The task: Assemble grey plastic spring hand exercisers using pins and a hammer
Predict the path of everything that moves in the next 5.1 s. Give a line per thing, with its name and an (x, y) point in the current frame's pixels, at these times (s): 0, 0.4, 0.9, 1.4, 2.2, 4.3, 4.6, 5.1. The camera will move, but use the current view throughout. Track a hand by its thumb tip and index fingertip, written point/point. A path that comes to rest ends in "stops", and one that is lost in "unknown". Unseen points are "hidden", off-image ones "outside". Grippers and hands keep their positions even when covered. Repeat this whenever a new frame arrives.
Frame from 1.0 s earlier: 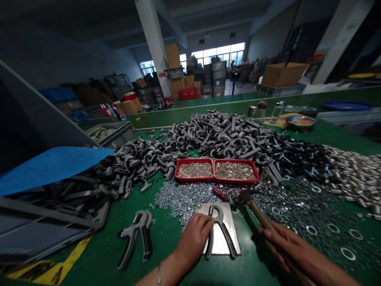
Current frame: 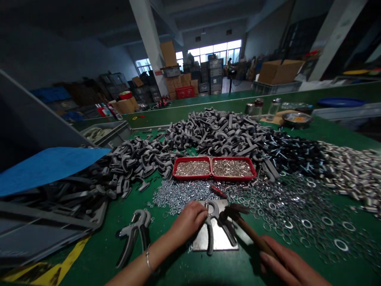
claw hammer with wooden handle: (248, 230) (231, 223) (229, 221) (244, 215) (244, 216) (241, 224) stops
grey spring hand exerciser: (215, 223) (212, 225) (212, 225) (213, 223) (214, 223) (142, 227) stops
grey T-shaped exerciser handle: hidden hidden hidden hidden hidden (146, 180) (158, 222) (183, 235)
left hand: (205, 211)/(208, 211) (191, 169)/(189, 166) (187, 166)/(189, 165) (203, 202)/(206, 204) (207, 203)/(209, 202) (143, 180)/(143, 180) (166, 218)/(166, 215) (173, 239)/(183, 234)
right hand: (260, 254)/(253, 249) (241, 235)/(243, 241) (235, 230)/(238, 242) (245, 226)/(243, 234) (244, 226)/(239, 226) (244, 189)/(241, 191) (245, 186)/(248, 186) (218, 220)/(219, 226)

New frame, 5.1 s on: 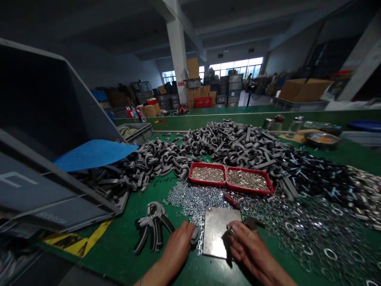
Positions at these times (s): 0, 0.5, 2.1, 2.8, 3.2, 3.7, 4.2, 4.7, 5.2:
grey T-shaped exerciser handle: (194, 236) (196, 238) (216, 252) (216, 227) (218, 231) (216, 224) (226, 229) (217, 225) (220, 227)
steel coil spring: (230, 229) (212, 242) (222, 238) (217, 216) (217, 217) (213, 213) (224, 217) (214, 213) (215, 212)
left hand: (185, 237)/(194, 235) (211, 242)/(208, 240) (226, 252)/(230, 251) (225, 215)/(226, 220) (226, 221)/(221, 215) (222, 212)/(223, 217) (234, 217)/(234, 228) (222, 210)/(224, 221) (222, 210)/(226, 220)
right hand: (233, 226)/(233, 232) (216, 239)/(218, 244) (221, 230)/(222, 233) (242, 225)/(237, 224) (232, 228)/(230, 235) (246, 235)/(238, 221) (309, 192)/(313, 190) (314, 193)/(315, 194) (242, 237)/(238, 229)

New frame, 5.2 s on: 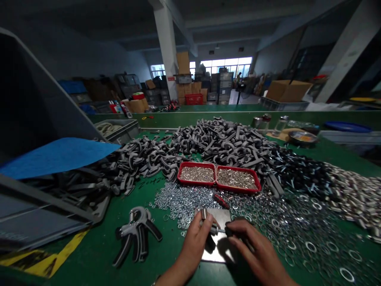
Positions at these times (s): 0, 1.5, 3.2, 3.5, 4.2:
grey T-shaped exerciser handle: (208, 231) (206, 243) (208, 226) stops
steel coil spring: (204, 214) (207, 231) (218, 220) stops
adjusting screw with black knob: (225, 230) (216, 248) (214, 239) stops
left hand: (210, 214)/(214, 223) (211, 236)/(210, 242) (234, 180)/(232, 175) (228, 176)/(228, 179) (210, 216)/(209, 219)
right hand: (231, 241)/(226, 232) (212, 247)/(209, 264) unknown

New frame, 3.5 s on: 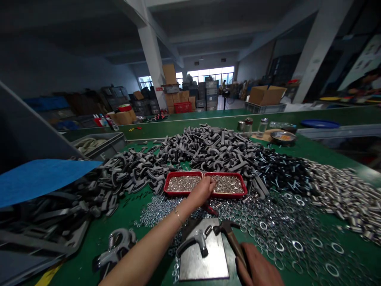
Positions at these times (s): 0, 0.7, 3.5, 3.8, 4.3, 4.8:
claw hammer with wooden handle: (236, 249) (236, 249) (251, 252) stops
grey T-shaped exerciser handle: (198, 240) (199, 241) outside outside outside hidden
grey hooked exerciser handle: hidden hidden outside (193, 279) (198, 276) outside
steel coil spring: (208, 231) (208, 231) (229, 265) (213, 251) (216, 255) hidden
left hand: (214, 184)/(214, 186) (197, 228)/(197, 232) (193, 273)/outside (194, 259)/(200, 266) (202, 268)/(205, 268) outside/(204, 283)
right hand: (240, 258)/(239, 255) (236, 252)/(240, 266) (226, 270)/outside (210, 266)/(207, 265) (210, 272)/(207, 279) outside/(199, 284)

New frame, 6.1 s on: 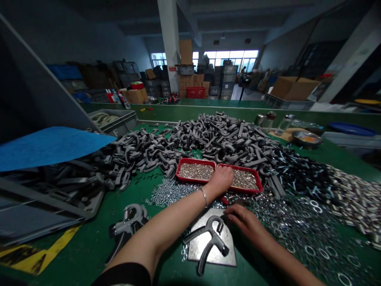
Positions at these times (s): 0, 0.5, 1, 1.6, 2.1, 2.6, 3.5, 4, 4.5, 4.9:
claw hammer with wooden handle: hidden (241, 209) (249, 223) (246, 232) (250, 233) hidden hidden hidden hidden hidden
grey T-shaped exerciser handle: (213, 244) (213, 244) (213, 244) (211, 247) (213, 246) (216, 247) (206, 237) (204, 240) (206, 235) (206, 235)
grey hooked exerciser handle: (205, 229) (205, 229) (205, 229) (210, 225) (210, 227) (210, 229) (219, 241) (217, 237) stops
small red-handled tool: (225, 201) (225, 201) (225, 201) (225, 201) (225, 201) (225, 201) (233, 196) (242, 194) hidden hidden
steel coil spring: (220, 227) (220, 227) (220, 227) hidden hidden hidden (209, 221) stops
adjusting screw with black knob: (225, 251) (225, 251) (225, 251) (226, 252) (226, 252) (226, 254) hidden hidden (196, 228) (196, 228)
left hand: (230, 177)/(232, 177) (220, 262)/(222, 263) (193, 275)/(196, 273) (210, 226)/(210, 229) (214, 229)/(212, 233) (212, 249)/(206, 214) (208, 244)/(208, 227) (205, 217)/(205, 205) (195, 167)/(193, 164) (195, 182)/(197, 184)
right hand: (229, 213)/(227, 214) (225, 218)/(227, 223) (245, 226)/(247, 223) (254, 250)/(245, 240) (254, 246)/(246, 238) unknown

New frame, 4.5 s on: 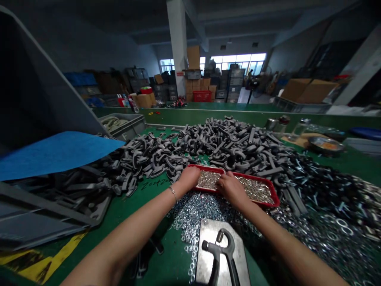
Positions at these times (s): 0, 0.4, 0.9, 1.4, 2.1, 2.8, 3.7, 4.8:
claw hammer with wooden handle: hidden hidden hidden hidden hidden outside outside (290, 284)
grey T-shaped exerciser handle: (216, 255) (216, 255) (218, 263) (217, 264) (220, 269) (219, 274) outside (221, 282)
grey hooked exerciser handle: (230, 256) (230, 256) (235, 268) (234, 267) (237, 279) outside outside outside
steel coil spring: (220, 237) (220, 237) (222, 239) (221, 239) (226, 248) stops
left hand: (203, 175)/(201, 172) (205, 193)/(207, 195) (218, 246)/(220, 250) (221, 244)/(220, 241) (223, 236)/(226, 236) (222, 244)/(223, 247) (220, 283)/(230, 268) (224, 262)/(225, 267)
right hand: (218, 187)/(220, 189) (213, 184)/(214, 180) (212, 185)/(212, 179) (211, 184)/(213, 178) (233, 199)/(233, 200) (232, 269)/(231, 270) outside/(231, 273) outside

